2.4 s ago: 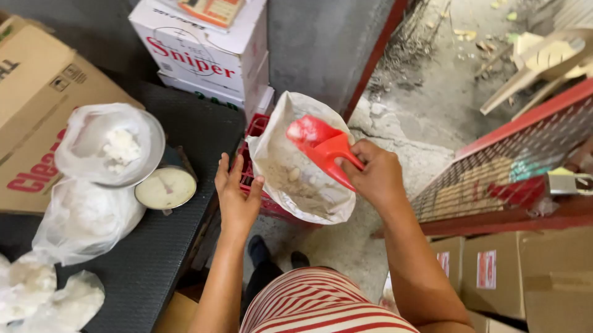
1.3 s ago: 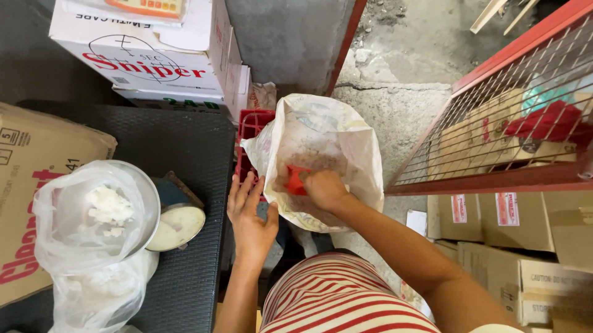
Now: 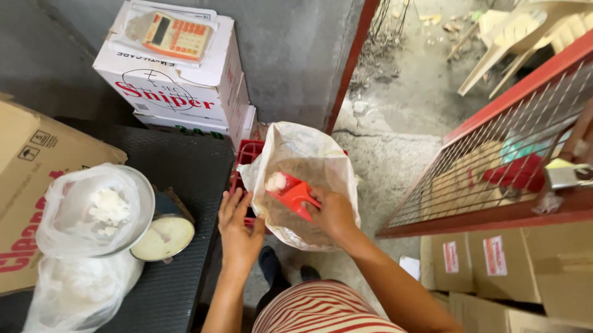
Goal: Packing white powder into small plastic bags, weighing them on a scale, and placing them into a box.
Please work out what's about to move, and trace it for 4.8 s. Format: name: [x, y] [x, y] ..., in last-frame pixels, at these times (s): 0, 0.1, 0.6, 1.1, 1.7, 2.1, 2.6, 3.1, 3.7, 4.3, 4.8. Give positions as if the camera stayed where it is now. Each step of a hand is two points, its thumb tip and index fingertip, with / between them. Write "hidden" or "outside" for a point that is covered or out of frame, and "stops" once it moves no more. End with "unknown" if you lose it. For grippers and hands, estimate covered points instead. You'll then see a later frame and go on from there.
red plastic scoop: [294, 194] [303, 195] [287, 198] [134, 213] [49, 239] [42, 225] [194, 192] [319, 169] [302, 184] [293, 178] [290, 176]
left hand: [259, 218]/[249, 194] [260, 217]/[248, 194] [224, 238]/[197, 219] [84, 282]/[39, 276] [90, 258]/[58, 249] [74, 275]/[26, 270] [160, 254]/[96, 244] [256, 219]/[217, 196] [273, 203]/[253, 171] [270, 210]/[257, 171] [270, 208]/[259, 171]
right hand: [304, 204]/[311, 194] [318, 206]/[327, 200] [310, 203]/[320, 198] [158, 211]/[166, 201] [65, 232]/[64, 231] [64, 226]/[65, 211] [217, 193]/[223, 191] [336, 178]/[344, 177] [315, 187]/[317, 184] [304, 183]/[308, 180] [296, 183]/[301, 177]

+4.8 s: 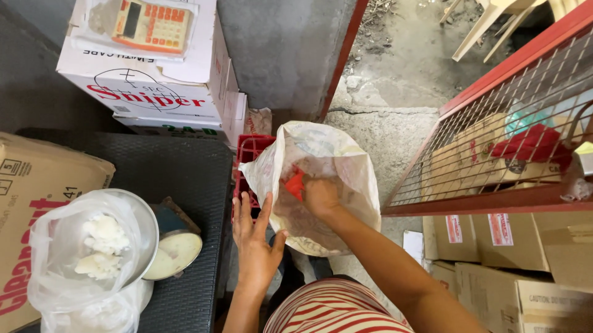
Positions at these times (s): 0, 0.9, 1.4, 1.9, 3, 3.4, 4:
red plastic scoop: [295, 184] [307, 195] [313, 221] [163, 273] [18, 298] [154, 242] [347, 194]
left hand: [285, 232]/[269, 195] [285, 234]/[263, 200] [268, 256]/[231, 234] outside [74, 331]/[23, 322] outside [264, 236]/[240, 216]
right hand: [302, 191]/[307, 184] [319, 205]/[327, 200] [339, 231]/[350, 228] [189, 269]/[201, 250] [40, 295]/[35, 281] [186, 245]/[200, 240] [370, 207]/[380, 209]

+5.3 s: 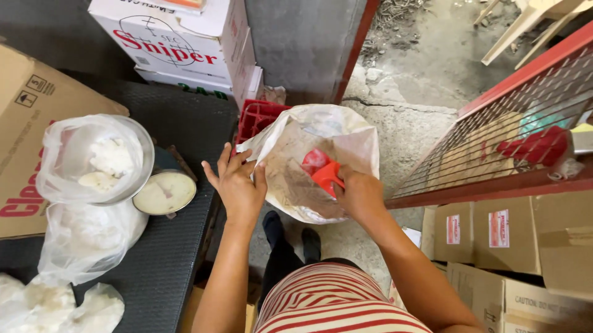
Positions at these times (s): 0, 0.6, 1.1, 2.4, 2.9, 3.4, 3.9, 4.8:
red plastic scoop: [323, 172] [313, 170] [305, 165] [329, 187] [191, 202] [70, 186] [70, 188] [72, 166]
left hand: [263, 165]/[260, 163] [272, 182]/[263, 169] [270, 180]/[265, 168] [232, 188]/[217, 171] [92, 241]/[68, 230] [93, 228]/[66, 210] [97, 217]/[73, 205] [33, 243]/outside
right hand: [334, 185]/[341, 175] [323, 181]/[327, 175] [311, 173]/[315, 163] [356, 197]/[361, 194] [222, 203]/[230, 196] [93, 187]/[93, 165] [71, 179]/[75, 175] [102, 169]/[113, 162]

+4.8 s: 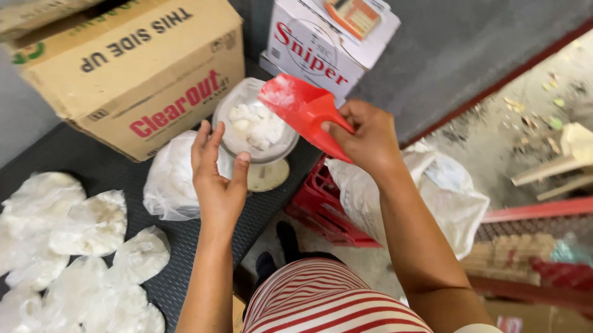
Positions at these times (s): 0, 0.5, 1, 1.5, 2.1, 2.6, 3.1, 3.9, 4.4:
red plastic scoop: [304, 111] [450, 172] [476, 222] [393, 205] [385, 196] [379, 182] [383, 185] [467, 198] [363, 152]
left hand: [246, 155]/[222, 126] [360, 174]/[356, 145] [397, 193]/[398, 170] [396, 206]/[397, 179] [400, 204]/[402, 177] [397, 203]/[402, 177] [397, 202]/[401, 180] [383, 190]/[377, 167] [293, 173]/[277, 149]
right hand: [327, 124]/[338, 122] [472, 198]/[483, 204] [501, 242]/[506, 241] [405, 210]/[402, 205] [392, 204]/[394, 196] [382, 189]/[388, 183] [386, 192]/[392, 187] [492, 213]/[502, 213] [386, 159]/[394, 153]

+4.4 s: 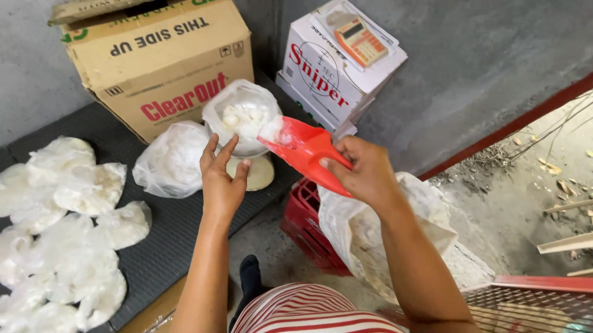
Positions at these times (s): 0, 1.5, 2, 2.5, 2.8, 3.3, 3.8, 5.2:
red plastic scoop: [306, 151] [361, 171] [422, 242] [374, 223] [377, 214] [370, 210] [382, 223] [292, 159]
left hand: [248, 161]/[236, 137] [279, 164]/[272, 136] [355, 206]/[356, 182] [354, 215]/[364, 192] [356, 211]/[368, 193] [361, 209]/[368, 196] [360, 209]/[369, 193] [231, 176]/[221, 152]
right hand: [325, 161]/[335, 157] [378, 190]/[385, 196] [437, 262]/[439, 265] [383, 234]/[385, 232] [380, 226]/[382, 222] [374, 220]/[378, 218] [387, 238]/[394, 236] [306, 173]/[317, 165]

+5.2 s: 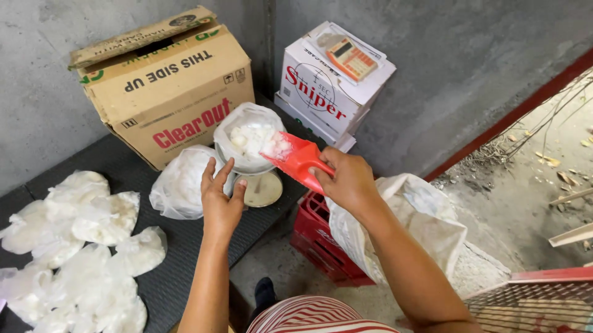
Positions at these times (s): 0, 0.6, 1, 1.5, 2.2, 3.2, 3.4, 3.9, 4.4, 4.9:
red plastic scoop: [298, 159] [238, 128] [242, 123] [251, 122] [432, 197] [362, 210] [359, 205] [377, 213] [413, 227] [390, 203]
left hand: [243, 182]/[232, 160] [230, 164]/[222, 147] [226, 163]/[219, 144] [222, 161]/[207, 138] [353, 186]/[350, 163] [361, 209]/[359, 208] [367, 208]/[364, 208] [366, 208]/[363, 207] [369, 197]/[369, 183] [322, 195]/[318, 179]
right hand: [313, 170]/[322, 163] [249, 130]/[251, 125] [255, 115]/[256, 116] [265, 131]/[274, 121] [448, 214]/[455, 218] [366, 223]/[369, 216] [364, 216]/[366, 210] [381, 222]/[385, 217] [428, 245]/[434, 242] [414, 219]/[419, 215]

